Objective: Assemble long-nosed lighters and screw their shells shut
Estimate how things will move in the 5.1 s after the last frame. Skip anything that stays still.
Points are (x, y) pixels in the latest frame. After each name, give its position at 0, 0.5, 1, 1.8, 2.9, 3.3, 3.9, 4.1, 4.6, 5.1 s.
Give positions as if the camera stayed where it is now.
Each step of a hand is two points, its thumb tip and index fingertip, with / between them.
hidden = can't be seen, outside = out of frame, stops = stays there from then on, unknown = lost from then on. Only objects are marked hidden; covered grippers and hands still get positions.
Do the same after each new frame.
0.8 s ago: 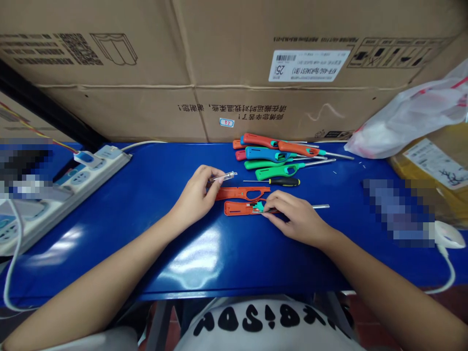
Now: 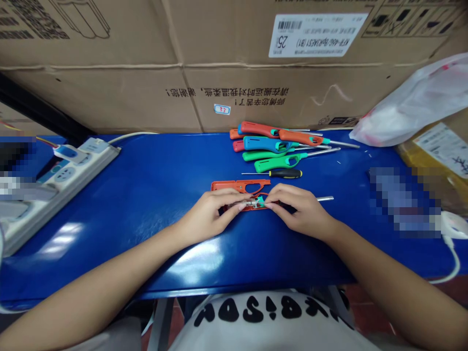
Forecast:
left hand: (245, 207)/(256, 198) (244, 205)/(256, 198) (243, 206)/(255, 198) (245, 209)/(255, 199) (248, 212)/(260, 202) (247, 211)/(259, 201) (249, 212)/(261, 202) stops

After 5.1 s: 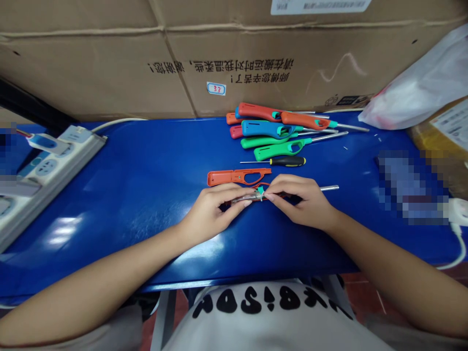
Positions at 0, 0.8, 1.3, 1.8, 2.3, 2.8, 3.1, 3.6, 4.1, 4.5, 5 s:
clear lighter gas tank: (249, 198) (248, 197) (246, 195) (243, 194) (236, 198) (237, 195) (238, 195) hidden hidden hidden hidden
left hand: (250, 203)/(260, 193) (251, 204)/(259, 194) (250, 202)/(256, 191) (244, 198)/(253, 188) (241, 202)/(248, 196) (241, 199)/(246, 195) (239, 198)/(247, 194) (244, 205)/(256, 198) stops
right hand: (269, 196)/(263, 199) (268, 192)/(265, 196) (269, 196)/(266, 198) (270, 194)/(263, 193) (276, 187)/(270, 182) (276, 189)/(271, 185) (282, 196)/(272, 190) (278, 197)/(273, 195) (276, 197)/(273, 198) (271, 197)/(271, 197) (271, 197)/(271, 197)

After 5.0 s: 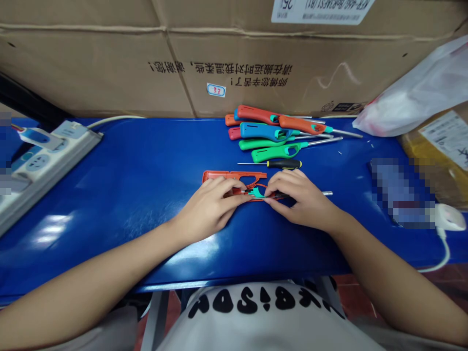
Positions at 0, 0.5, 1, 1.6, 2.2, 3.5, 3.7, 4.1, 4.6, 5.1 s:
orange lighter shell cover: (235, 176) (235, 176) (235, 176) (233, 178) (232, 168) (245, 191) stops
left hand: (241, 203)/(255, 198) (239, 203)/(253, 193) (228, 201)/(233, 197) (217, 181)/(226, 173) (207, 178)/(221, 171) (230, 201)/(235, 187) (229, 202)/(232, 189) (231, 203)/(233, 188) (231, 204)/(234, 192) (231, 204)/(234, 192)
right hand: (267, 199)/(267, 199) (281, 192)/(279, 194) (277, 194)/(279, 198) (283, 184)/(274, 185) (283, 183)/(273, 180) (263, 200)/(255, 182) stops

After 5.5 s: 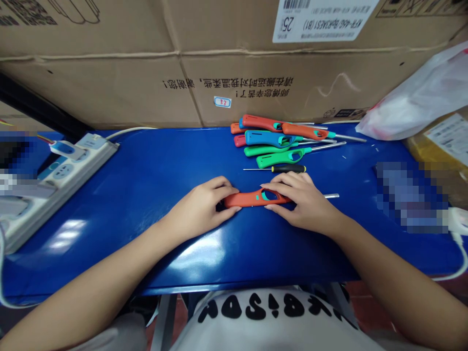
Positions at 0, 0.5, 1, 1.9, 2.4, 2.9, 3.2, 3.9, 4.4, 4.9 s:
left hand: (237, 207)/(241, 196) (237, 207)/(240, 197) (239, 207)/(240, 197) (238, 209)/(241, 199) (237, 210)/(240, 199) (242, 210)/(243, 198) (242, 210)/(245, 195) (246, 208)/(248, 194) (247, 211)/(251, 203) (241, 202)/(245, 196)
right hand: (268, 205)/(260, 189) (268, 205)/(261, 190) (268, 205)/(261, 190) (267, 208)/(262, 192) (268, 204)/(261, 191) (268, 206)/(260, 190) (268, 205)/(261, 191) (270, 201)/(263, 191) (271, 202)/(268, 200) (278, 198)/(274, 192)

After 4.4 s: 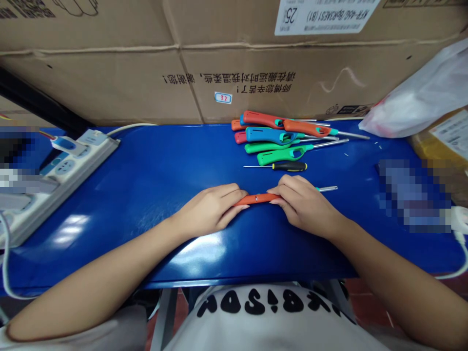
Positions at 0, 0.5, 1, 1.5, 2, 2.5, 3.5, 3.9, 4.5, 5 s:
orange long-nosed lighter body: (263, 199) (263, 192) (266, 195) (266, 198) (266, 196) (261, 190) (240, 182) (251, 195) stops
orange lighter shell cover: (253, 197) (254, 190) (256, 195) (256, 197) (257, 196) (251, 189) (230, 183) (241, 196) (242, 199) (243, 195)
teal nozzle collar: hidden hidden hidden hidden hidden hidden (289, 179) (279, 195) (275, 198) (278, 194)
left hand: (247, 208)/(251, 200) (241, 199)/(245, 193) (251, 193)/(245, 208) (253, 207)/(258, 195) (253, 205)/(256, 194) (244, 196)/(246, 187) (230, 190)/(232, 189) (243, 200)/(242, 204) (248, 201)/(244, 211) (246, 202)/(256, 191)
right hand: (272, 199)/(268, 197) (279, 195)/(274, 189) (271, 203)/(261, 187) (272, 202)/(261, 190) (271, 200)/(266, 189) (277, 191)/(276, 191) (293, 186)/(288, 176) (278, 200)/(277, 196) (274, 202)/(269, 196) (277, 198)/(271, 193)

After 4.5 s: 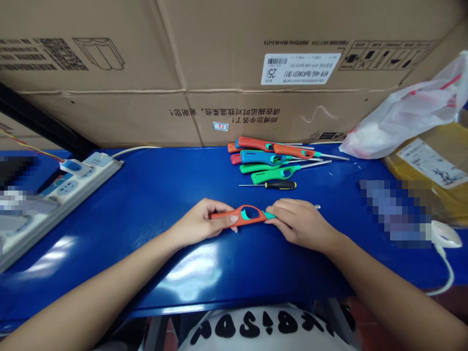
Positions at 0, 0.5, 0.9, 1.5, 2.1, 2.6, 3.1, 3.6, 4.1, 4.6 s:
orange long-nosed lighter body: (247, 215) (249, 213) (252, 215) (261, 198) (270, 213) stops
orange lighter shell cover: (238, 216) (239, 213) (242, 216) (249, 197) (259, 211) stops
black and yellow screwdriver: (272, 184) (272, 184) (272, 184) (272, 184) (272, 184) (273, 184) (301, 172) (387, 160) (379, 159) (386, 160)
teal nozzle collar: (269, 215) (272, 211) (272, 214) (282, 200) (288, 206) (292, 210) stops
left hand: (243, 219)/(240, 229) (242, 219)/(250, 209) (240, 224)/(251, 212) (230, 194)/(234, 194) (239, 223)/(250, 203) (244, 226)/(248, 209) (244, 224)/(247, 210) stops
right hand: (268, 219)/(263, 213) (270, 215)/(265, 211) (272, 216)/(265, 209) (280, 206)/(276, 203) (267, 224)/(259, 204) (285, 187)/(286, 178) (301, 171)/(299, 169) (392, 147)/(393, 153) (381, 149)/(382, 152) (404, 148)/(395, 153)

